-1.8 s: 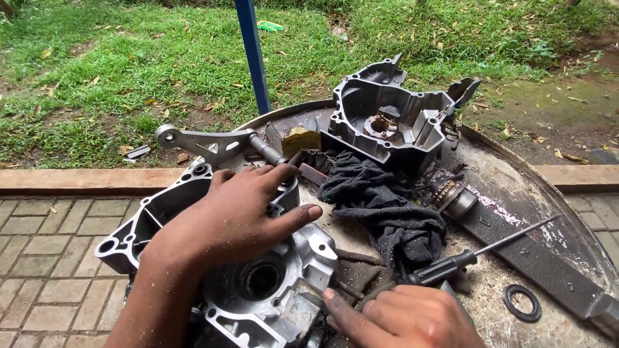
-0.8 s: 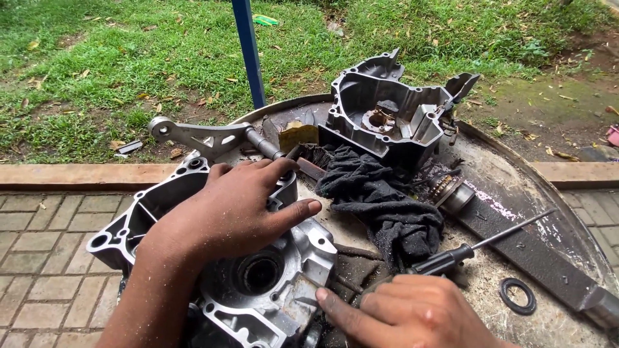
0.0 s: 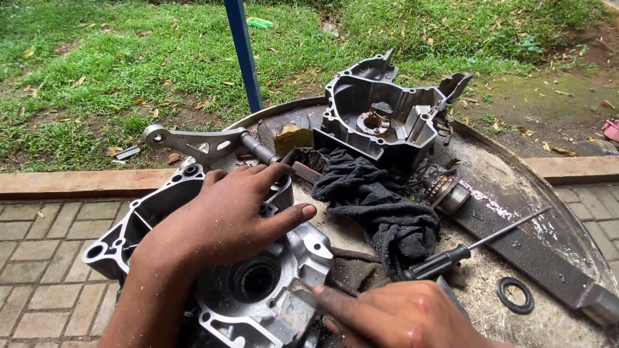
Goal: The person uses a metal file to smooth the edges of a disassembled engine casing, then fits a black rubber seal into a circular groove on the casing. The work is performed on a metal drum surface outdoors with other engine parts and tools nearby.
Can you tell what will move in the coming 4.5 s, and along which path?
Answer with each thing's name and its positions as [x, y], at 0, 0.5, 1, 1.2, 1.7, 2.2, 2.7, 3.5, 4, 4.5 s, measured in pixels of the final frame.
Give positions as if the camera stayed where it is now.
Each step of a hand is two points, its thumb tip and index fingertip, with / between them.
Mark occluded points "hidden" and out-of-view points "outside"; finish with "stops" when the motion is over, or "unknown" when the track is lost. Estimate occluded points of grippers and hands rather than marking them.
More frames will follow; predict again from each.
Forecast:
flat metal file blade: [314, 302] [310, 329] [311, 316] [311, 319] [313, 318] [316, 326] [316, 326] [314, 327] [317, 329] [322, 338]
left hand: [312, 212]/[299, 180] [309, 215]/[297, 183] [310, 213]/[296, 179] [311, 215]/[297, 178] [312, 215]/[297, 178] [313, 213]/[297, 176] [319, 218]/[302, 174] [319, 217]/[310, 176] [322, 218]/[308, 184] [322, 220]/[315, 182]
right hand: [337, 329]/[314, 291] outside/[307, 312] outside/[313, 300] outside/[306, 302] outside/[311, 299] outside/[318, 305] [324, 342]/[313, 302] [314, 342]/outside [318, 335]/outside [316, 327]/outside

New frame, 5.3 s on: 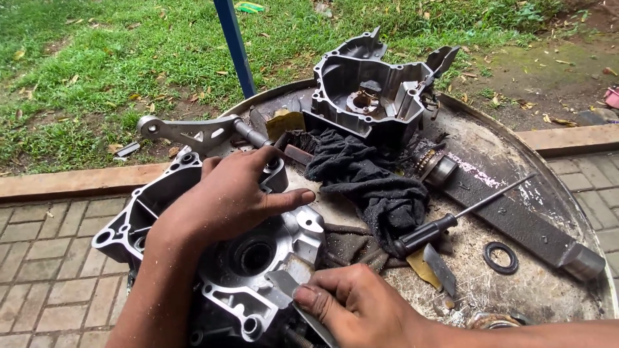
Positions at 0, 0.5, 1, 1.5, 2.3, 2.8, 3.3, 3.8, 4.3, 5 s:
flat metal file blade: [300, 304] [318, 305] [311, 302] [302, 284] [284, 248] [273, 238] [272, 243] [274, 242] [266, 249] [265, 251]
left hand: [314, 198]/[301, 156] [316, 196]/[307, 155] [316, 197]/[308, 156] [345, 261]/[323, 257] [277, 242]/[271, 240] [274, 239]/[274, 243] [273, 243]/[257, 256] [277, 242]/[257, 242] [270, 249]/[233, 244] [265, 266]/[223, 268]
right hand: [295, 293]/[328, 322] [317, 306]/[350, 328] [312, 303]/[342, 326] [349, 289]/[340, 271] [308, 259]/[309, 241] [281, 254]/[277, 245] [282, 255]/[267, 247] [286, 251]/[273, 243] [293, 256]/[283, 259] [309, 262]/[269, 267]

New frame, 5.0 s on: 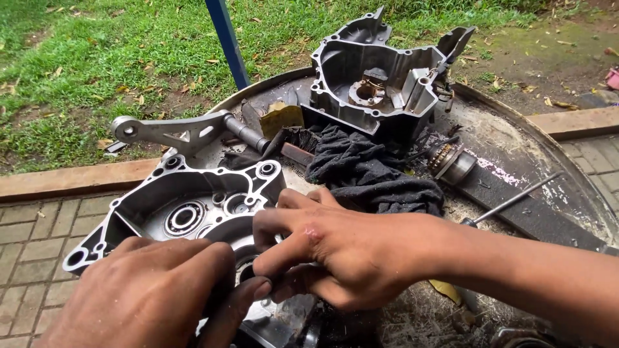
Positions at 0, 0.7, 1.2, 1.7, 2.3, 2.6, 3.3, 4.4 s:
flat metal file blade: [258, 275] [257, 276] [256, 289] [274, 278] [262, 267] [261, 274] hidden [262, 269]
left hand: [260, 290]/[213, 293] [257, 278]/[187, 286] [253, 278]/[213, 280] [274, 265]/[242, 264] [265, 255]/[247, 267] [265, 257]/[211, 289] [265, 294]/[206, 328] [269, 251]/[212, 272]
right hand: [310, 285]/[264, 294] [293, 289]/[253, 282] [274, 310]/[273, 303] [285, 294]/[257, 275] [280, 281]/[252, 267] [277, 283]/[259, 273] [308, 281]/[283, 296] [275, 288]/[261, 279]

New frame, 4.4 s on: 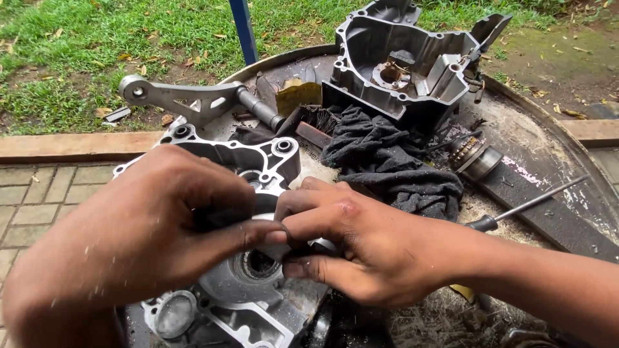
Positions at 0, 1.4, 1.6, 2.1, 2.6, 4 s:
flat metal file blade: [276, 249] [315, 248] [310, 256] [316, 251] [283, 243] [271, 219]
left hand: [284, 231]/[222, 248] [326, 283]/[319, 266] [315, 290]/[317, 276] [262, 266]/[299, 232] [276, 211]/[242, 224] [277, 204]/[273, 223]
right hand: [289, 269]/[274, 259] [327, 247]/[346, 234] [343, 272]/[318, 239] [319, 264]/[308, 241] [302, 268]/[296, 260] [293, 259]/[292, 241]

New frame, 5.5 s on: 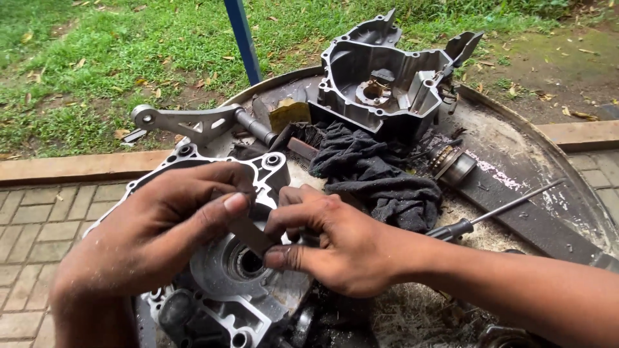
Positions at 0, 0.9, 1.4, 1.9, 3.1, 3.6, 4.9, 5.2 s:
flat metal file blade: [248, 232] [240, 233] [242, 233] [242, 228] [246, 236] [243, 244] stops
left hand: [244, 201]/[257, 242] [234, 206]/[232, 244] [238, 207]/[213, 245] [234, 201]/[246, 239] [240, 211]/[227, 248] [234, 221]/[247, 255] [242, 219]/[209, 255] [243, 221]/[209, 253]
right hand: [266, 262]/[269, 256] [259, 262]/[255, 259] [261, 265]/[265, 247] [259, 257]/[267, 254] [255, 269]/[249, 261] [264, 264]/[272, 261] [247, 265]/[254, 260] [252, 261]/[259, 258]

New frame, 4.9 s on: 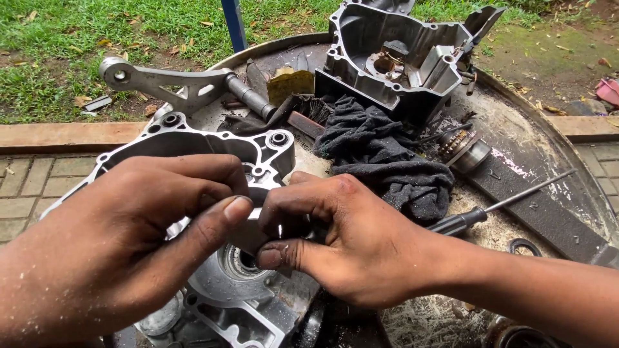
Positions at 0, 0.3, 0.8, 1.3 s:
flat metal file blade: [248, 235] [252, 232] [250, 225] [253, 247]
left hand: [258, 205]/[211, 247] [260, 208]/[212, 245] [257, 202]/[197, 241] [258, 209]/[212, 249]
right hand: [257, 259]/[265, 253] [264, 255]/[273, 252] [258, 248]/[292, 248] [261, 269]/[276, 263]

